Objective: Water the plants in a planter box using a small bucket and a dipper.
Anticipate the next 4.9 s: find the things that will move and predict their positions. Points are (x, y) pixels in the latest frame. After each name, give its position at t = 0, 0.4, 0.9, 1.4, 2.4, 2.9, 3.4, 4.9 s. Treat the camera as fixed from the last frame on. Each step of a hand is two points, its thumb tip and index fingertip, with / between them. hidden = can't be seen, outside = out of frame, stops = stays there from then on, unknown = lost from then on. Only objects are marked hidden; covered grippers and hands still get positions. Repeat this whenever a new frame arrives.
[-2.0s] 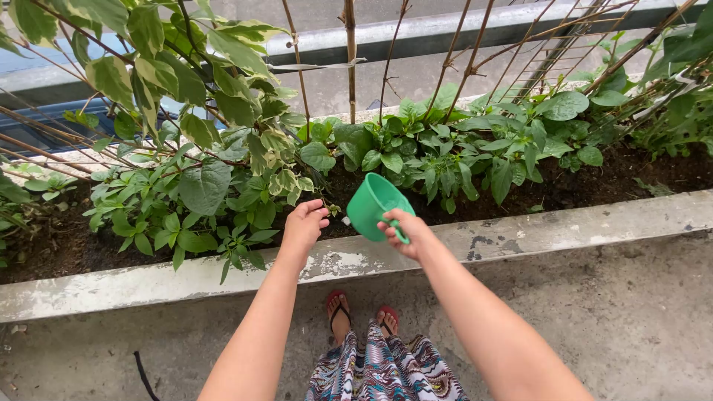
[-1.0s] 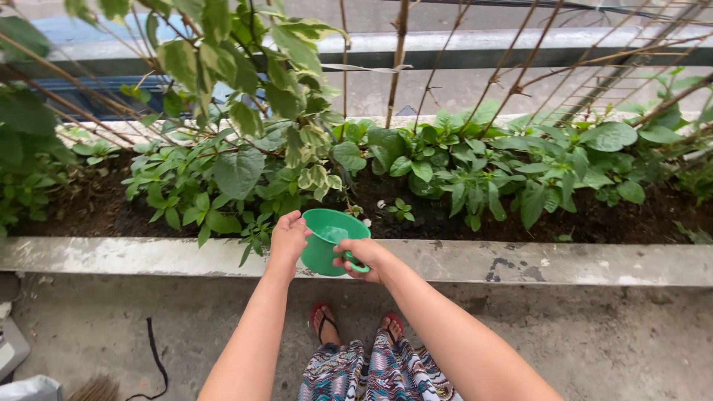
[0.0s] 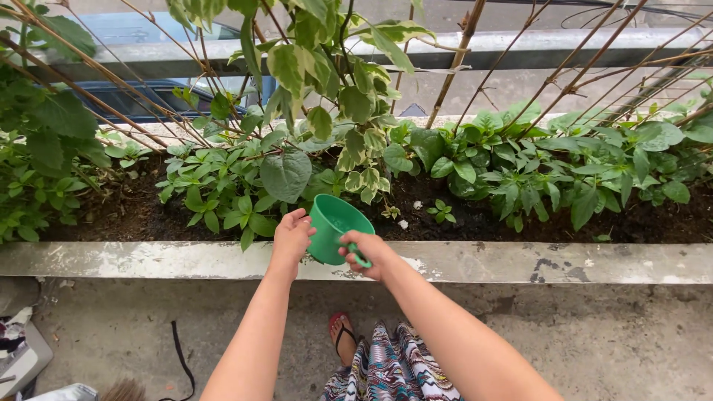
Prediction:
green plastic dipper: (339, 231) (357, 218) (265, 234) (200, 199) (196, 144) (196, 128) (187, 107) (168, 100)
left hand: (306, 222)/(304, 211) (296, 225)/(294, 214) (235, 222)/(235, 216) (176, 219)/(180, 214) (184, 188)/(193, 185) (190, 164)/(198, 161) (179, 134)/(190, 132) (180, 141)/(199, 143)
right hand: (344, 238)/(345, 243) (349, 235)/(350, 239) (259, 264)/(262, 267) (210, 218)/(213, 226) (195, 175)/(204, 181) (194, 152)/(201, 161) (201, 129)/(206, 137) (185, 129)/(188, 137)

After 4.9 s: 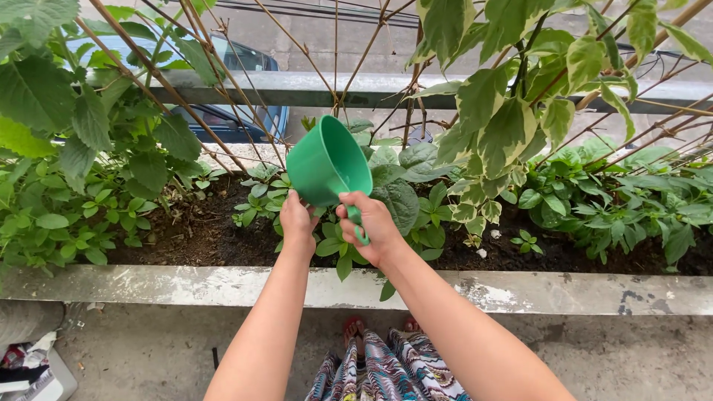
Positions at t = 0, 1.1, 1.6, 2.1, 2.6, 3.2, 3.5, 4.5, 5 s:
green plastic dipper: (329, 164) (357, 167) (360, 166) (411, 212) (545, 289) outside outside outside outside
left hand: (292, 191)/(305, 190) (309, 187)/(320, 188) (311, 199)/(327, 200) (332, 215)/(350, 214) (433, 257)/(426, 255) (585, 302)/(570, 290) (689, 324)/(667, 314) outside outside
right hand: (347, 196)/(345, 203) (388, 191)/(374, 198) (400, 209)/(379, 209) (459, 240)/(425, 245) (554, 337)/(543, 330) outside outside outside outside

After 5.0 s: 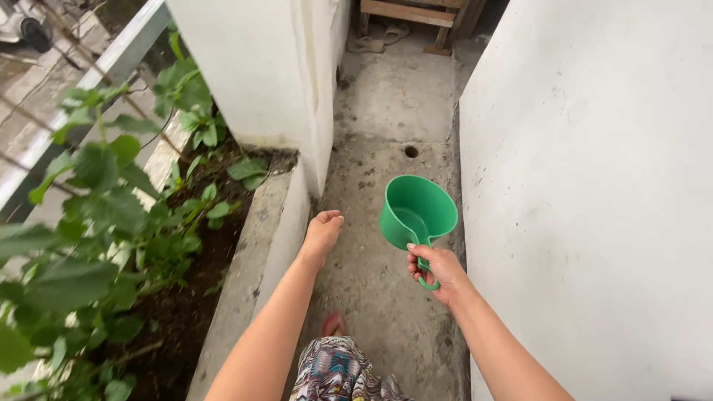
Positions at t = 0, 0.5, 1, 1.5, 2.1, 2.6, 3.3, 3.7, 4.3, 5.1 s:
green plastic dipper: (418, 214) (406, 119) (413, 54) (452, 17) outside outside outside (402, 11) (367, 75) (362, 72)
teal plastic bucket: hidden outside outside outside outside outside outside outside (383, 41) (374, 61)
left hand: (341, 218)/(340, 213) (345, 132)/(342, 133) (358, 82)/(352, 84) (386, 45)/(374, 48) outside outside (389, 26)/(382, 31) (369, 46)/(361, 52) (358, 86)/(345, 93) (351, 104)/(338, 110)
right hand: (411, 246)/(413, 255) (396, 142)/(394, 149) (403, 81)/(401, 87) (443, 47)/(443, 54) outside outside outside (401, 25)/(402, 35) (374, 80)/(387, 92) (386, 65)/(380, 52)

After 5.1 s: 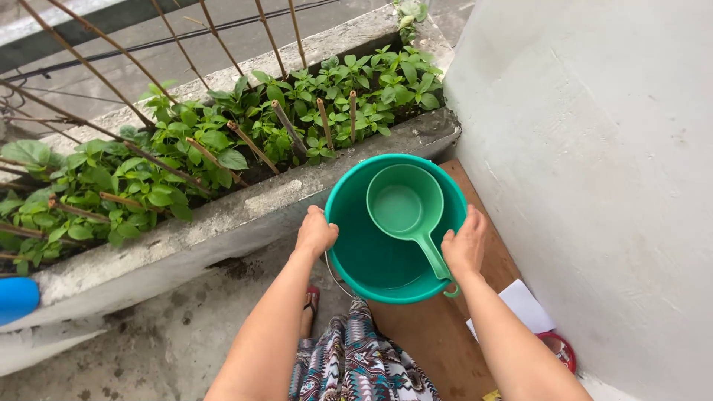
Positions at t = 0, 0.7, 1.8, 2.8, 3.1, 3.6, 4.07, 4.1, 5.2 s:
green plastic dipper: (405, 204) (429, 211) (321, 320) (267, 360) (251, 360) (192, 376) outside outside (76, 388)
teal plastic bucket: (396, 228) (435, 239) (338, 339) (260, 361) (241, 357) (171, 377) outside outside (61, 385)
left hand: (332, 226)/(318, 212) (367, 260)/(357, 264) outside/(338, 400) outside outside outside outside outside outside
right hand: (450, 230)/(471, 205) (491, 200)/(499, 197) (324, 247)/(343, 239) (238, 282)/(258, 270) (217, 282)/(237, 270) (163, 294)/(184, 281) (115, 326)/(141, 311) (112, 327)/(139, 312) (64, 328)/(82, 316)

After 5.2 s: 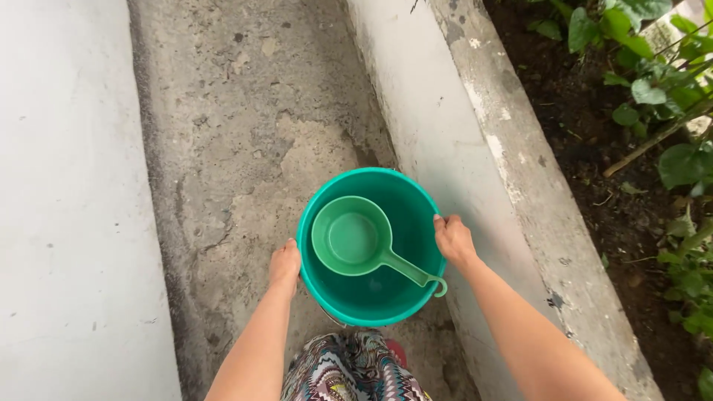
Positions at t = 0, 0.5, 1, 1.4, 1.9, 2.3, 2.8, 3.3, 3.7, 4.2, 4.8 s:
green plastic dipper: (353, 236) (345, 238) (336, 244) (357, 225) (354, 233) (382, 243) (440, 290) (468, 90) outside outside outside
teal plastic bucket: (371, 247) (364, 247) (400, 222) stops
left hand: (291, 238)/(302, 252) (292, 235)/(297, 247) (286, 242)/(288, 251) (278, 249)/(275, 251) (266, 238)/(262, 234) (271, 257)/(263, 252) (282, 297)/(273, 280) (185, 123)/(190, 118) outside outside outside
right hand: (438, 216)/(445, 224) (416, 221)/(428, 221) (366, 251)/(390, 228) (391, 263)/(392, 243) (368, 260)/(374, 265) (395, 281)/(400, 292) (454, 364)/(456, 378) (469, 182)/(462, 206) outside outside outside

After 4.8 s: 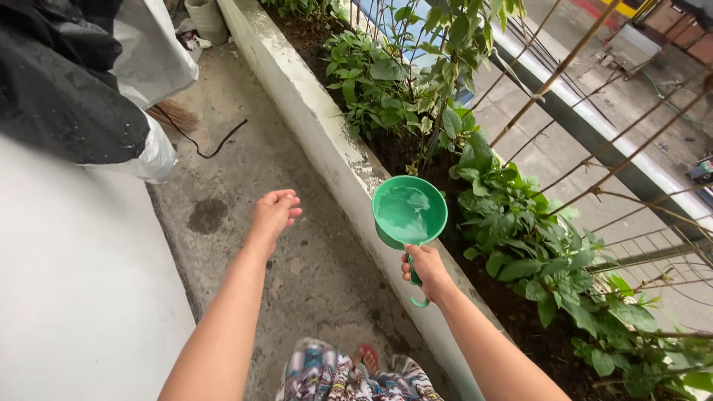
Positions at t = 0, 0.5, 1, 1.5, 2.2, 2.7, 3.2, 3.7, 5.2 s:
green plastic dipper: (409, 213) (378, 141) (377, 109) (382, 102) (379, 102) (374, 105) (368, 100) (364, 98) (375, 99)
left hand: (291, 197)/(294, 193) (279, 105)/(284, 107) (281, 48)/(287, 52) (317, 41)/(321, 47) (329, 44)/(333, 49) (329, 43)/(333, 49) (329, 44)/(333, 50) (329, 40)/(334, 48) (339, 45)/(342, 52)
right hand: (406, 245)/(406, 250) (373, 167)/(371, 173) (368, 128)/(365, 134) (373, 117)/(370, 123) (370, 117)/(367, 122) (363, 119)/(361, 124) (357, 114)/(355, 120) (351, 110)/(350, 119) (366, 107)/(364, 111)

